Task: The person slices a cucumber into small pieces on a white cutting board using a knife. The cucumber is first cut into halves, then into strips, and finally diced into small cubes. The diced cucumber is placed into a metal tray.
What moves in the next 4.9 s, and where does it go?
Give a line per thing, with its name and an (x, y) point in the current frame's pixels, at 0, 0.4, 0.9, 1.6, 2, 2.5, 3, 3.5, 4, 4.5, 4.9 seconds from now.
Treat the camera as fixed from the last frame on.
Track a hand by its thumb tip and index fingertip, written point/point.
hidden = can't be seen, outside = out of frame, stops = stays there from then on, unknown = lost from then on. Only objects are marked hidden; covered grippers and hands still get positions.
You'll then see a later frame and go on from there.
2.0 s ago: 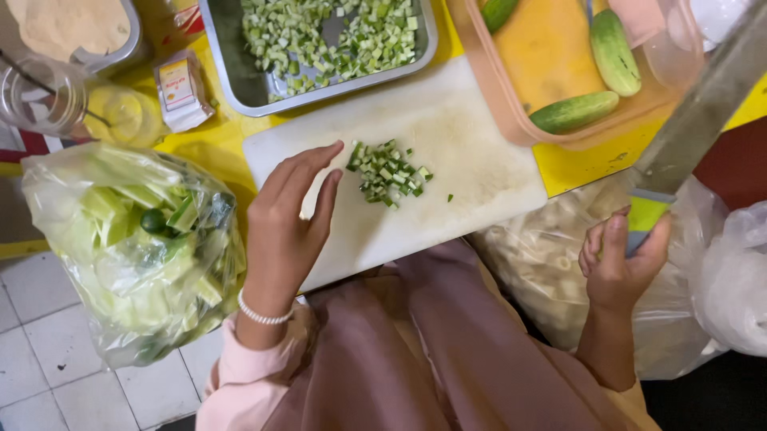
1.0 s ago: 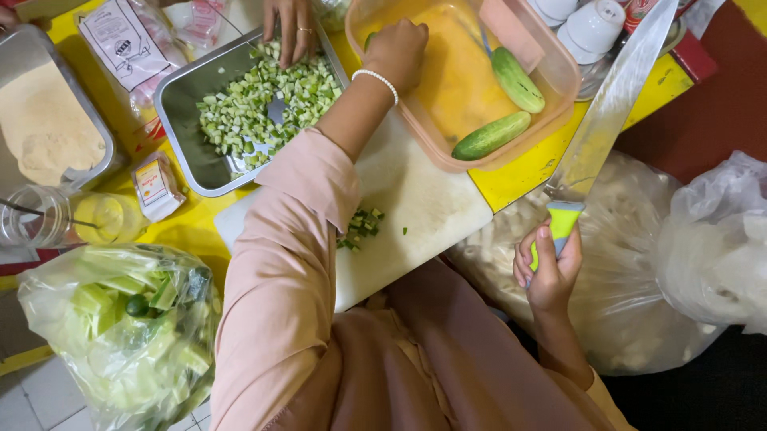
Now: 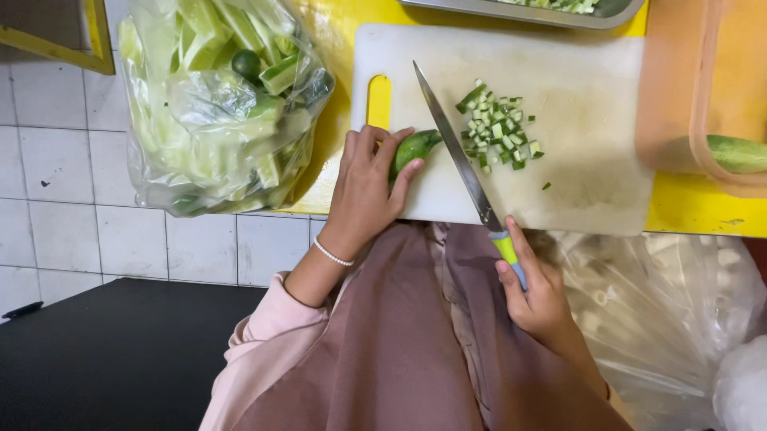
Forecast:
kitchen knife with green and grey handle: (465, 170) (448, 185) (425, 148) (449, 134) (439, 164) (399, 133) (480, 128) (508, 121) (499, 112) (528, 121) (453, 165)
small green cucumber: (411, 150) (399, 155) (407, 156) (397, 172) (400, 175) (400, 176) (400, 180) (400, 180) (400, 180) (400, 180) (394, 166)
round cucumber end pieces: hidden hidden hidden (411, 120) (411, 120) (411, 120) (420, 133) (425, 124) hidden hidden hidden
left hand: (420, 160)/(411, 130) (413, 158)/(398, 142) (420, 163)/(404, 145) (410, 181)/(395, 154) (416, 184)/(409, 160) (416, 186)/(404, 164) (435, 156)/(431, 113) (424, 134)/(436, 119) (220, 50)/(196, 37) (221, 33)/(200, 14) (413, 171)/(400, 146)
right hand: (506, 260)/(510, 214) (490, 268)/(487, 234) (470, 239)/(459, 199) (485, 223)/(484, 179) (483, 255)/(480, 217) (447, 209)/(431, 171) (516, 232)/(521, 188) (525, 228)/(537, 186) (515, 223)/(534, 176) (533, 227)/(531, 230) (489, 251)/(483, 204)

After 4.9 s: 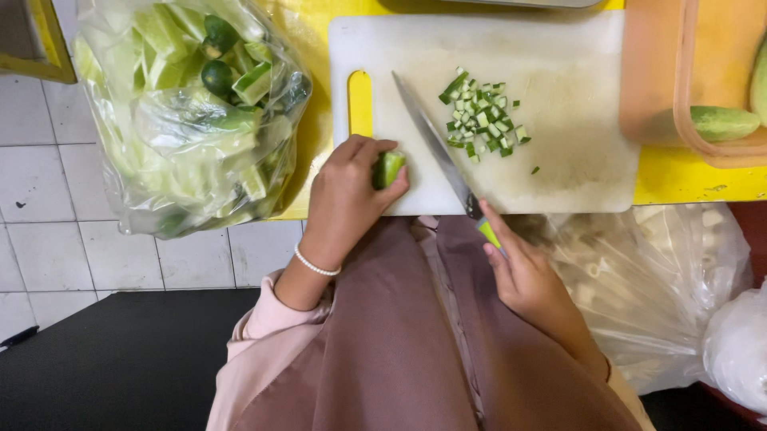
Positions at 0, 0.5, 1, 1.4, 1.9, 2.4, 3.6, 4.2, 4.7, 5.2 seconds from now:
kitchen knife with green and grey handle: (446, 162) (481, 149) (466, 151) (460, 143) (442, 136) (433, 147) (419, 155) (424, 139) (425, 138) (426, 150)
small green cucumber: (387, 168) (444, 154) (440, 149) (442, 147) (417, 144) (417, 151) (413, 151) (424, 156) (415, 152) (411, 165)
left hand: (406, 171)/(391, 146) (459, 167)/(452, 135) (459, 162)/(442, 136) (458, 160)/(439, 140) (417, 151)/(420, 123) (420, 159)/(413, 137) (414, 159)/(400, 149) (429, 162)/(418, 150) (406, 153)/(411, 140) (417, 175)/(405, 158)
right hand: (487, 247)/(478, 200) (518, 233)/(509, 194) (509, 252)/(507, 212) (497, 246)/(492, 204) (483, 217)/(475, 168) (483, 244)/(473, 206) (485, 249)/(454, 207) (475, 233)/(454, 185) (466, 219)/(457, 172) (477, 239)/(466, 199)

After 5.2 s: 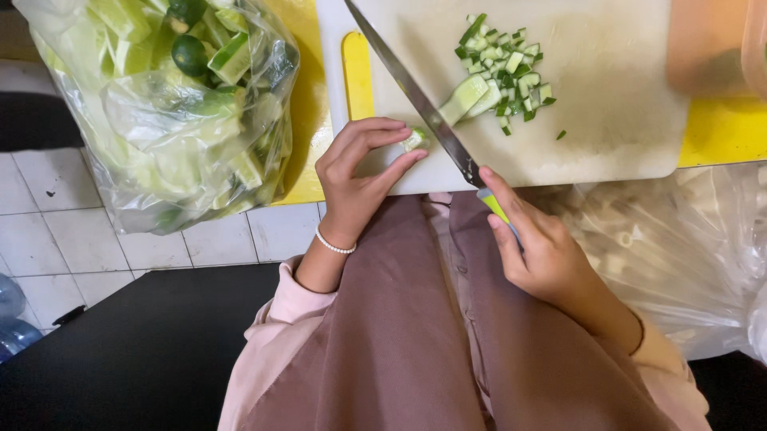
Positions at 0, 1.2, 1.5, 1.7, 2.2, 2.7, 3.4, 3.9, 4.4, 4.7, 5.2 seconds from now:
kitchen knife with green and grey handle: (431, 120) (425, 120) (430, 119) (412, 123) (397, 138) (400, 131) (426, 127) (468, 95) (523, 90) (513, 100) (443, 139)
small green cucumber: (415, 139) (404, 137) (398, 142) (398, 140) (398, 142) (400, 142) (219, 111) (121, 99) hidden hidden hidden
long cucumber slice: hidden hidden hidden hidden hidden hidden (419, 93) (419, 93) (434, 142) (417, 127) (399, 146)
long cucumber slice: hidden (425, 116) (425, 116) (425, 116) (425, 116) (425, 116) (425, 116) (425, 116) (448, 133) (437, 121) (385, 69)
left hand: (423, 150)/(407, 131) (407, 132)/(403, 125) (403, 144)/(399, 139) (403, 147)/(389, 134) (406, 147)/(390, 141) (406, 149)/(391, 146) (195, 121)/(171, 102) (120, 62)/(122, 68) (459, 150)/(450, 104) (438, 132)/(436, 112) (406, 171)/(410, 173)
right hand: (493, 218)/(479, 174) (483, 196)/(465, 147) (495, 208)/(478, 160) (489, 224)/(471, 184) (483, 231)/(450, 196) (464, 211)/(434, 172) (488, 203)/(473, 148) (521, 194)/(518, 129) (547, 181)/(560, 127) (539, 194)/(548, 158) (502, 210)/(480, 173)

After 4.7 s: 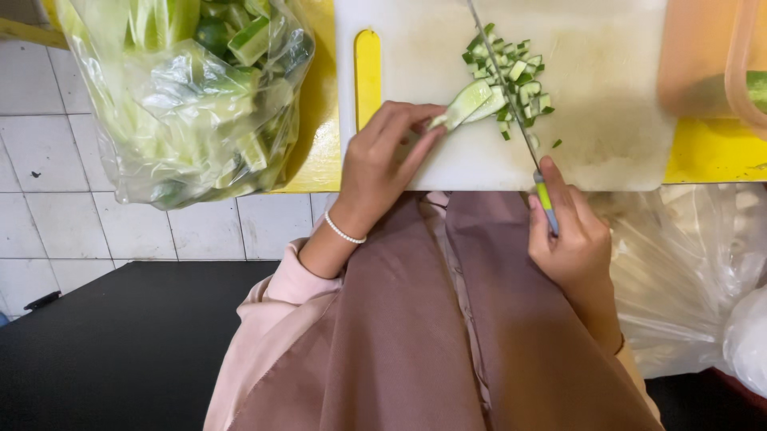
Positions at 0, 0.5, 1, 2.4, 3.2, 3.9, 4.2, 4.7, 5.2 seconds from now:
kitchen knife with green and grey handle: (513, 108) (445, 139) (462, 124) (452, 140) (486, 138) (475, 150) (464, 165) (453, 165) (428, 143)
long cucumber slice: (422, 125) (405, 140) (425, 122) (427, 124) (433, 115) stops
long cucumber slice: (441, 120) (395, 68) (395, 68) (395, 68) (395, 76) (410, 149) (409, 144) (408, 144) (406, 150)
left hand: (441, 131)/(442, 110) (409, 165)/(413, 167) (438, 150)/(437, 146) (430, 149)/(426, 146) (393, 99)/(383, 80) (406, 130)/(409, 117) (414, 155)/(402, 144) (417, 153)/(402, 150) (405, 159)/(403, 160)
right hand: (532, 199)/(543, 164) (496, 210)/(478, 174) (505, 217)/(505, 169) (502, 235)/(494, 196) (526, 238)/(530, 196) (519, 238)/(516, 198) (515, 255)/(512, 215) (507, 260)/(500, 215) (482, 224)/(458, 189)

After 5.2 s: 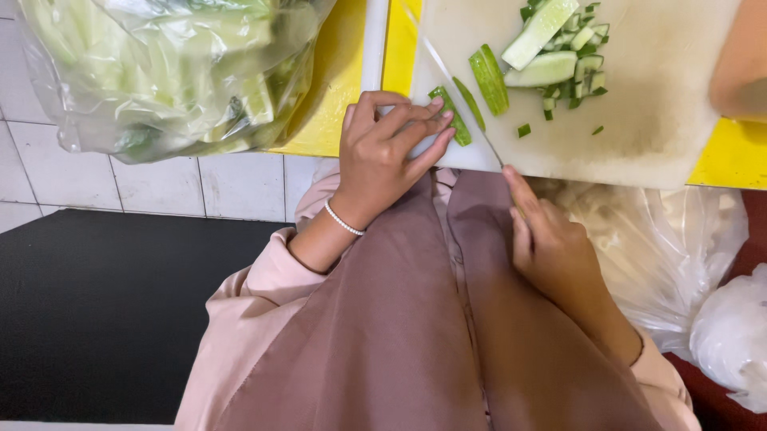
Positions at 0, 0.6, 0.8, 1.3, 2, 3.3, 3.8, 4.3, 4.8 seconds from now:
kitchen knife with green and grey handle: (467, 110) (467, 120) (450, 104) (528, 115) (544, 123) (502, 115) (484, 102) (465, 107) (474, 116)
long cucumber slice: (489, 79) (489, 79) (489, 79) (489, 79) (492, 104) (474, 106) (476, 111) (465, 110) (463, 111)
long cucumber slice: (451, 116) (447, 109) (447, 108) (471, 108) (484, 118) hidden hidden hidden hidden
left hand: (448, 127)/(445, 129) (445, 119)/(438, 130) (443, 119)/(437, 132) (470, 108)/(459, 98) (476, 102)/(499, 94) (473, 114)/(467, 112) (473, 126)/(469, 110) (463, 123)/(453, 120) (464, 126)/(449, 123)
right hand: (514, 209)/(497, 169) (513, 227)/(510, 177) (494, 210)/(489, 159) (546, 218)/(560, 174) (561, 231)/(578, 186) (528, 213)/(534, 167) (507, 186)/(498, 140) (502, 203)/(495, 155) (505, 208)/(502, 164)

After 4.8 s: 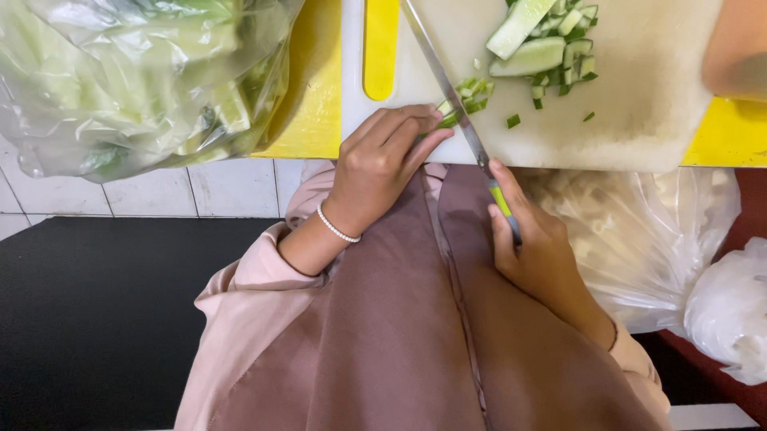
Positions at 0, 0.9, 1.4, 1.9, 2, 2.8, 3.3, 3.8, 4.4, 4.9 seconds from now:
kitchen knife with green and grey handle: (461, 114) (445, 120) (459, 113) (443, 119) (431, 118) (496, 96) (527, 107) (628, 147) (551, 138) (502, 122)
long cucumber slice: (529, 57) (529, 57) (529, 57) (529, 57) (529, 57) (529, 57) (529, 57) (541, 61) (479, 43) (449, 94)
left hand: (451, 128)/(436, 125) (436, 133)/(432, 134) (438, 135)/(438, 129) (436, 133)/(430, 137) (436, 132)/(426, 139) (481, 105)/(472, 114) (572, 180)/(595, 143) (550, 83)/(642, 27) (513, 78)/(523, 78) (468, 135)/(466, 131)
right hand: (498, 207)/(493, 163) (490, 214)/(484, 174) (496, 199)/(486, 161) (490, 211)/(483, 175) (483, 209)/(471, 172) (522, 178)/(516, 139) (593, 200)/(561, 184) (661, 245)/(656, 223) (586, 248)/(593, 210) (546, 224)/(543, 180)

